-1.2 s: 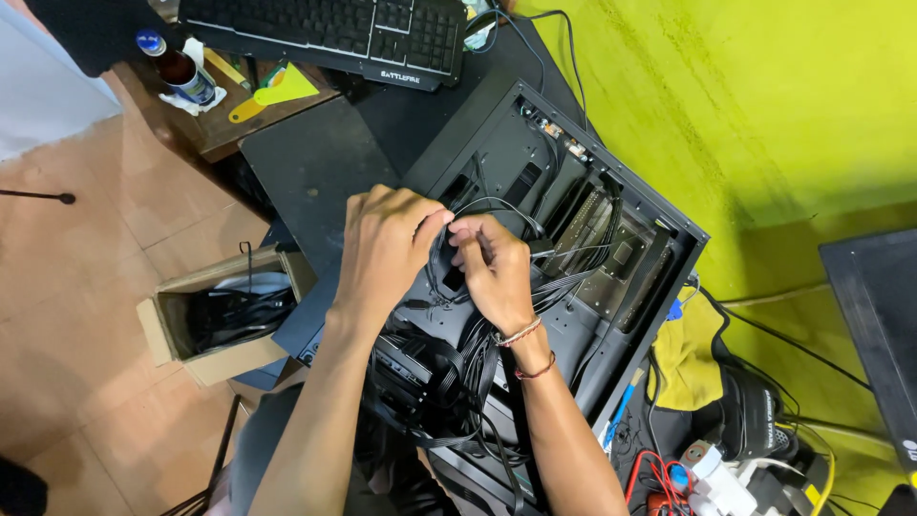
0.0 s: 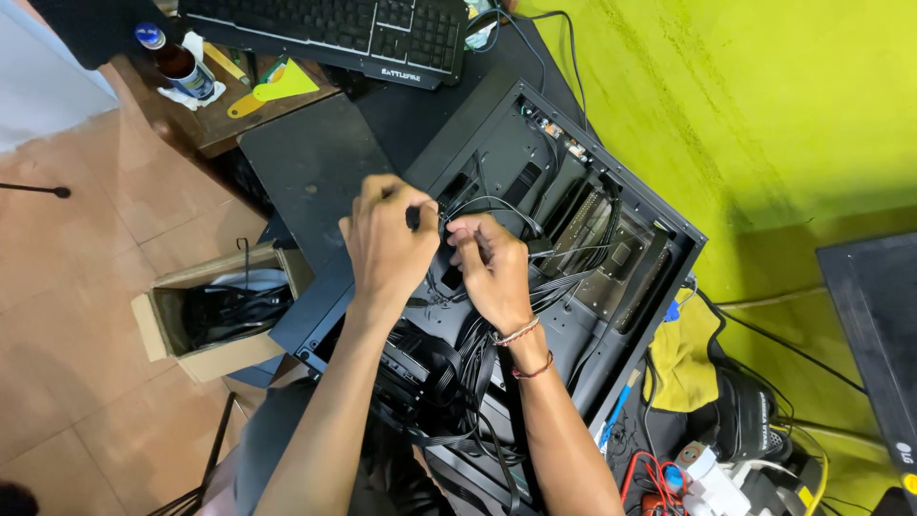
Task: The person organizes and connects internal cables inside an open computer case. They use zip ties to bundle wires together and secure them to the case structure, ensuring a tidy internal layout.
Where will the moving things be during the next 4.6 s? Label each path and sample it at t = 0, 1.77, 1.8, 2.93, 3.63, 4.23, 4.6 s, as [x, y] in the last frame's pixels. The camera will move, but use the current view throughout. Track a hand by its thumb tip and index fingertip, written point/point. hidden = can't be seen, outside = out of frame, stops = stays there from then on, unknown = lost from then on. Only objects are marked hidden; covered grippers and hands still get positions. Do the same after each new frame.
bundle of thin black wires: [443, 229] [457, 210] [458, 212] [458, 209] [453, 229] stops
left hand: [427, 213]/[429, 214] [452, 207]/[433, 182] [453, 206]/[434, 182] [458, 225]/[448, 197] [308, 171]/[423, 210] [361, 163]/[498, 172] [363, 156]/[503, 170]

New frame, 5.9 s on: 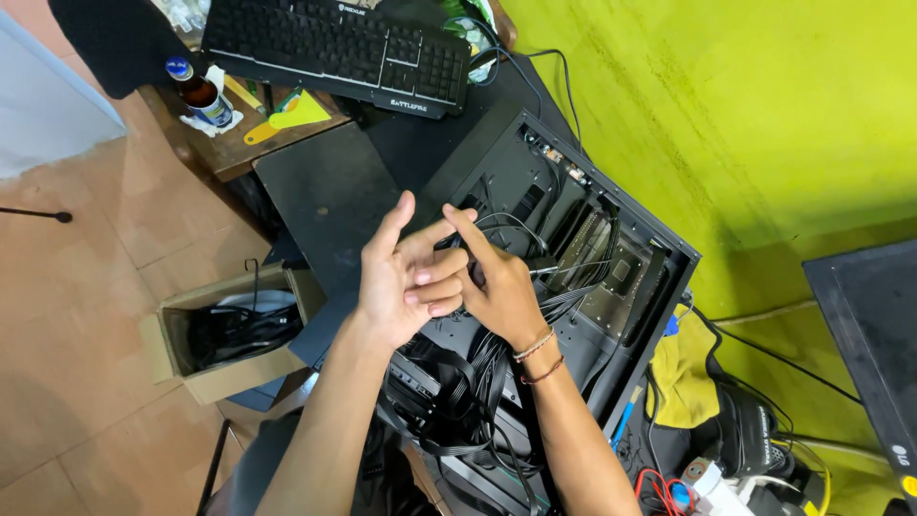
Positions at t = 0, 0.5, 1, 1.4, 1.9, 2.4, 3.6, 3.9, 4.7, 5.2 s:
bundle of thin black wires: [453, 248] [453, 248] hidden hidden hidden [454, 260] [441, 280] [462, 269] [452, 277] [451, 279]
left hand: [400, 195]/[483, 216] [358, 198]/[410, 194] [353, 212]/[421, 195] [340, 216]/[421, 197] [408, 229]/[446, 197] [419, 279]/[429, 283] [431, 323]/[408, 299] [434, 328]/[448, 307] [440, 335]/[444, 329] [445, 326]/[442, 324]
right hand: [454, 265]/[450, 214] [487, 248]/[548, 212] [449, 263]/[456, 214] [438, 262]/[445, 216] [466, 251]/[465, 207] [481, 246]/[469, 224] [476, 306]/[485, 300] [467, 321]/[474, 318] [461, 335]/[459, 339] [459, 333]/[455, 334]

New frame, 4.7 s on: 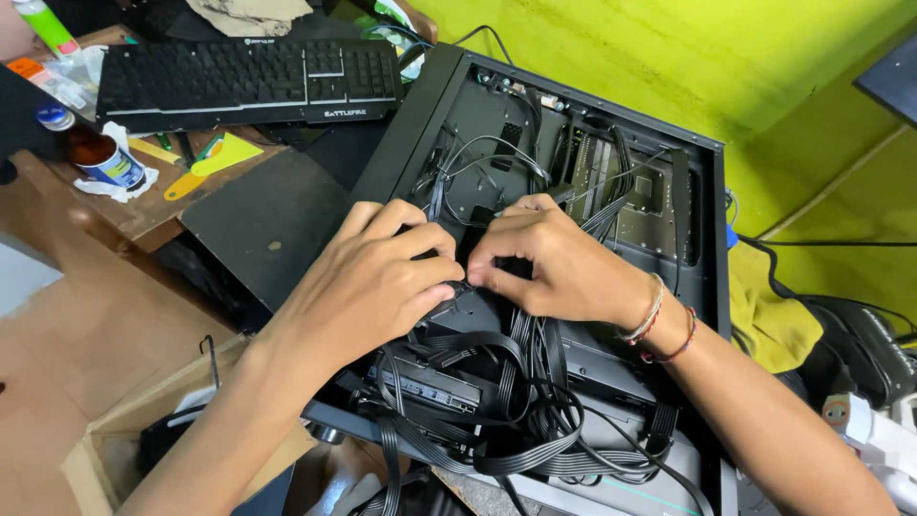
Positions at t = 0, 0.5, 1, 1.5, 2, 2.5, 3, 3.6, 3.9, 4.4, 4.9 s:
left hand: [448, 291]/[451, 281] [451, 277]/[447, 278] [444, 265]/[438, 281] [444, 272]/[439, 283] [447, 286]/[455, 279] [444, 270]/[435, 285] [442, 268]/[432, 295] [433, 265]/[443, 273] [433, 263]/[446, 274] [437, 276]/[444, 286] [425, 294]/[447, 303]
right hand: [476, 279]/[476, 288] [472, 277]/[468, 282] [464, 267]/[466, 270] [467, 278]/[450, 280] [465, 295]/[463, 284] [467, 296]/[459, 287] [451, 303]/[463, 287] [441, 291]/[461, 285] [444, 301]/[461, 280] [457, 283]/[467, 285] [453, 277]/[464, 295]

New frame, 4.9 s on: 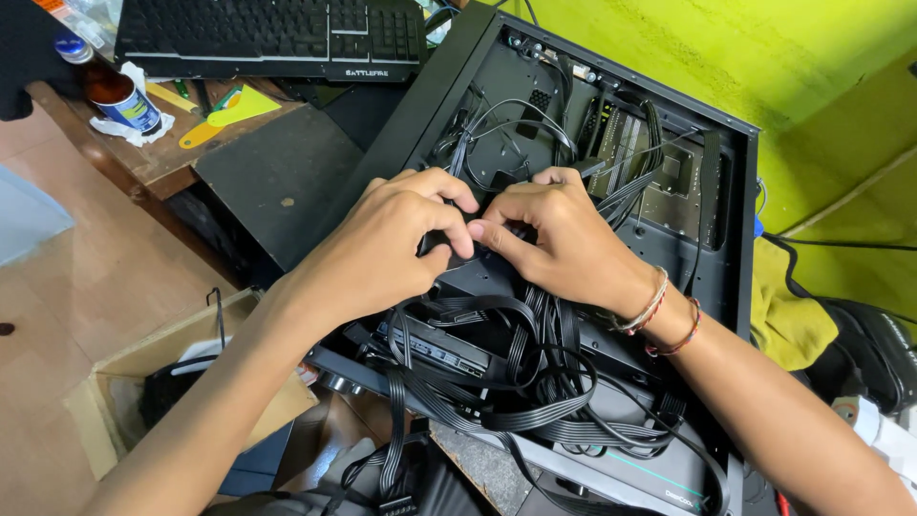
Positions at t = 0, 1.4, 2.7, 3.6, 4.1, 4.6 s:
bundle of thin black wires: [460, 155] [461, 156] [465, 154] [461, 170] [460, 174] [465, 163]
thin black cable tie: [473, 238] [481, 234] [486, 245] [485, 248] [484, 253] [477, 239]
left hand: [444, 249]/[466, 260] [466, 262]/[464, 274] [444, 244]/[449, 255] [433, 232]/[435, 238] [434, 230]/[433, 237] [462, 240]/[461, 244]
right hand: [475, 232]/[483, 253] [485, 213]/[492, 220] [510, 227]/[507, 202] [514, 236]/[535, 234] [506, 257]/[530, 256] [471, 257]/[474, 238]

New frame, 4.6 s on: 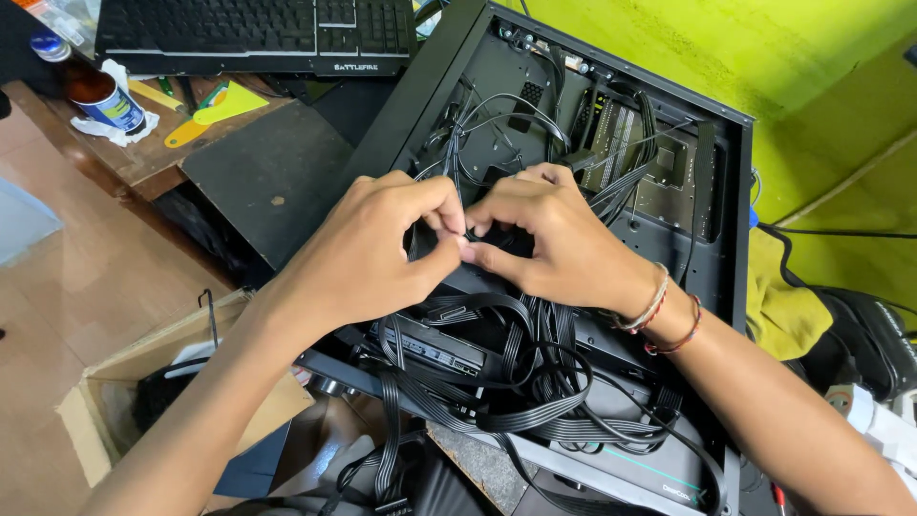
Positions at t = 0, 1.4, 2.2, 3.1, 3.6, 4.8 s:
left hand: [451, 239]/[451, 243] [432, 232]/[457, 229] [428, 227]/[446, 225] [443, 238]/[444, 226] [451, 250]/[445, 230] [413, 228]/[427, 231]
right hand: [462, 256]/[464, 236] [472, 239]/[494, 242] [471, 240]/[477, 236] [476, 235]/[460, 236] [470, 233]/[471, 235] [477, 250]/[469, 242]

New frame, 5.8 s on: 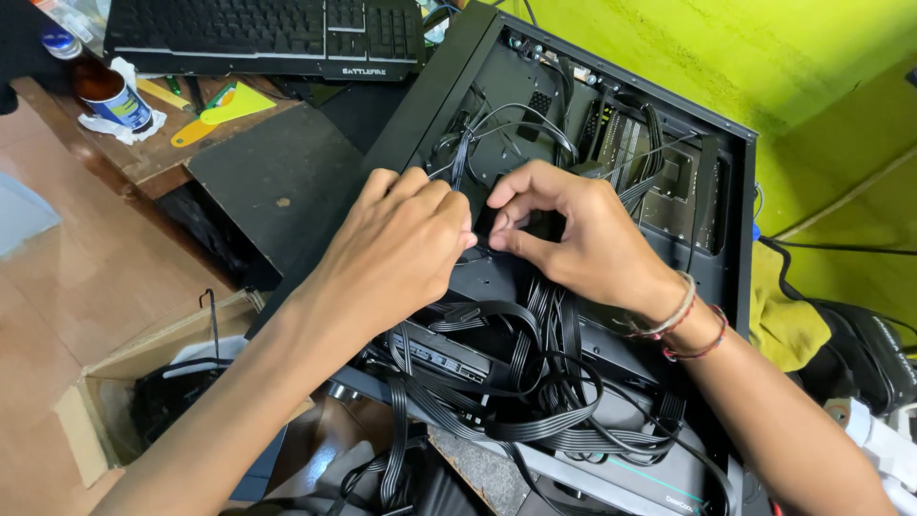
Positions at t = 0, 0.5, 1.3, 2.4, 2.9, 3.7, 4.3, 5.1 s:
left hand: [468, 233]/[446, 239] [457, 255]/[468, 244] [453, 251]/[456, 242] [457, 216]/[476, 226] [469, 232]/[452, 235] [453, 228]/[491, 228] [473, 221]/[476, 231] [440, 233]/[471, 253]
right hand: [495, 238]/[495, 208] [481, 243]/[478, 227] [474, 253]/[466, 238] [481, 256]/[503, 213] [487, 259]/[507, 211] stops

